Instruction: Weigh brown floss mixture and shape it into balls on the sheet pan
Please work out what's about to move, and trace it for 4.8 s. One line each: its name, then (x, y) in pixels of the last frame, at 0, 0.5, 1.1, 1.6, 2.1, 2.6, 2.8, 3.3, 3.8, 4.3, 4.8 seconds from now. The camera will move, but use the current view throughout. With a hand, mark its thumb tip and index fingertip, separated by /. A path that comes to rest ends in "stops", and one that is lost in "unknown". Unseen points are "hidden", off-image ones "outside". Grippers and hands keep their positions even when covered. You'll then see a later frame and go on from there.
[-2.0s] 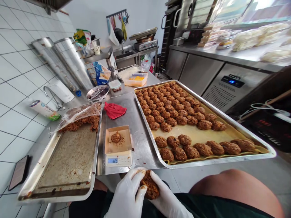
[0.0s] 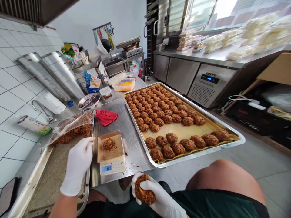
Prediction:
brown floss ball: (109, 144) (109, 144) (109, 144) (109, 144) (109, 144) (109, 144) (109, 144) (108, 143) (108, 142) (103, 147) (101, 157)
large lump of brown floss mixture: (145, 190) (137, 188) (140, 187) (141, 186) (141, 187) (144, 186) (145, 186) (143, 185) stops
left hand: (93, 144)/(97, 140) (92, 152)/(97, 148) (102, 143)/(107, 140) (106, 143)/(109, 143) (104, 139)/(106, 139) (137, 184)/(143, 188) (135, 190)/(145, 189) (107, 144)/(110, 138) (110, 143)/(113, 140) (109, 143)/(108, 141) (104, 144)/(104, 149)
right hand: (141, 185)/(135, 182) (140, 181)/(131, 177) (142, 179)/(134, 176) (142, 178)/(134, 175) (142, 178)/(134, 175) (143, 177)/(136, 172) (143, 177)/(136, 171) (145, 176)/(135, 172) (146, 175)/(137, 171) (146, 173)/(137, 171) (143, 173)/(135, 172)

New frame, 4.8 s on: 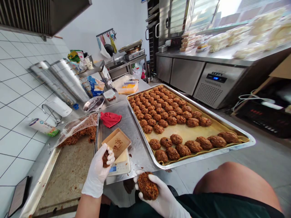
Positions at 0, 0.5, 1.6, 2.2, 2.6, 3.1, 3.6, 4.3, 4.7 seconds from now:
brown floss ball: (106, 158) (109, 157) (105, 155) (108, 161) (97, 162) (107, 166) (109, 171) (109, 178) (109, 178)
left hand: (109, 145)/(109, 150) (106, 146)/(113, 149) (113, 153)/(113, 149) (110, 163)/(113, 157) (106, 157)/(105, 151) (109, 153)/(113, 152) (104, 155)/(115, 163) (110, 160)/(116, 165) (114, 168)/(114, 164)

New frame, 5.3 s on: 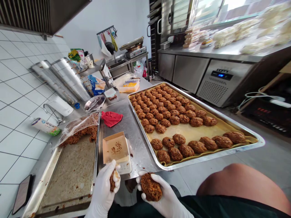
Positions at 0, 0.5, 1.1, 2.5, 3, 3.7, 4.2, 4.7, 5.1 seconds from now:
brown floss ball: (113, 180) (114, 179) (117, 173) (153, 149) (169, 143) (188, 136) stops
large lump of brown floss mixture: (151, 187) (150, 187) (150, 187) hidden hidden (174, 190) (146, 193) (134, 200) (137, 190)
left hand: (114, 161)/(118, 168) (119, 171)/(118, 166) (118, 163)/(122, 162) (177, 150)/(174, 150) (201, 142)/(216, 135) (171, 180)/(163, 166) (148, 188)/(145, 176) (136, 187)/(138, 194) (135, 182)/(135, 173)

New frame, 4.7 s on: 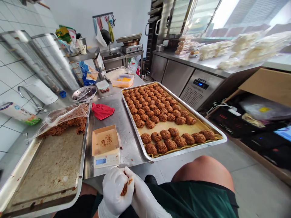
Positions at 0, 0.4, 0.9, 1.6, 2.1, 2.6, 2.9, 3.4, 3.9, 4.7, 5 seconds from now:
large lump of brown floss mixture: (125, 188) (128, 179) (134, 182) (138, 176) (134, 177) (134, 178) (132, 177) (134, 179) (136, 178) (141, 182) (135, 183)
brown floss ball: hidden hidden (116, 176) (97, 164) (104, 141) stops
left hand: (128, 177)/(129, 182) (126, 171)/(127, 164) (125, 167)/(123, 173) (110, 155)/(107, 157) (99, 141)/(101, 136) (127, 179)/(131, 170) (124, 179)/(129, 173) (123, 180)/(127, 180) (125, 175)/(128, 172) (105, 157)/(104, 152) (102, 141)/(103, 141)

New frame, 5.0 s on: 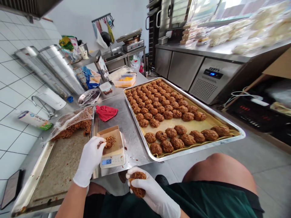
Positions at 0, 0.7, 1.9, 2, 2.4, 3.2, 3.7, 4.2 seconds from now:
large lump of brown floss mixture: (138, 184) (141, 183) (140, 180) (140, 179) (144, 177) (141, 178) stops
brown floss ball: (109, 142) (109, 142) (106, 139) (104, 138) (115, 169) (120, 176) (107, 172) (111, 169)
left hand: (105, 142)/(106, 142) (92, 147)/(94, 142) (107, 133)/(110, 136) (109, 132)/(109, 136) (126, 169)/(125, 168) (127, 175)/(128, 174) (112, 167)/(112, 164) (109, 161)/(114, 155)
right hand: (133, 184)/(130, 174) (136, 182)/(134, 177) (141, 166)/(134, 166) (142, 166)/(135, 165) (149, 165)/(139, 159) (136, 179)/(135, 166) (137, 176)/(134, 165) (138, 173)/(135, 164)

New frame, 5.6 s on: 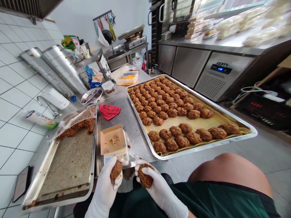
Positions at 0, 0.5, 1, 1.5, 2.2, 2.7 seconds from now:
large lump of brown floss mixture: (146, 176) (146, 176) (146, 176) (142, 182) stops
brown floss ball: (116, 171) (115, 173) (118, 169) (120, 170) (121, 173) (120, 181)
left hand: (116, 158)/(121, 161) (125, 168)/(123, 163) (119, 159)/(125, 158) (126, 164)/(127, 158) (125, 161)/(127, 165) (124, 159)/(127, 162)
right hand: (143, 170)/(139, 163) (143, 169)/(139, 163) (144, 170)/(139, 164) (140, 179)/(133, 173) (139, 175)/(133, 171) (139, 175)/(134, 171)

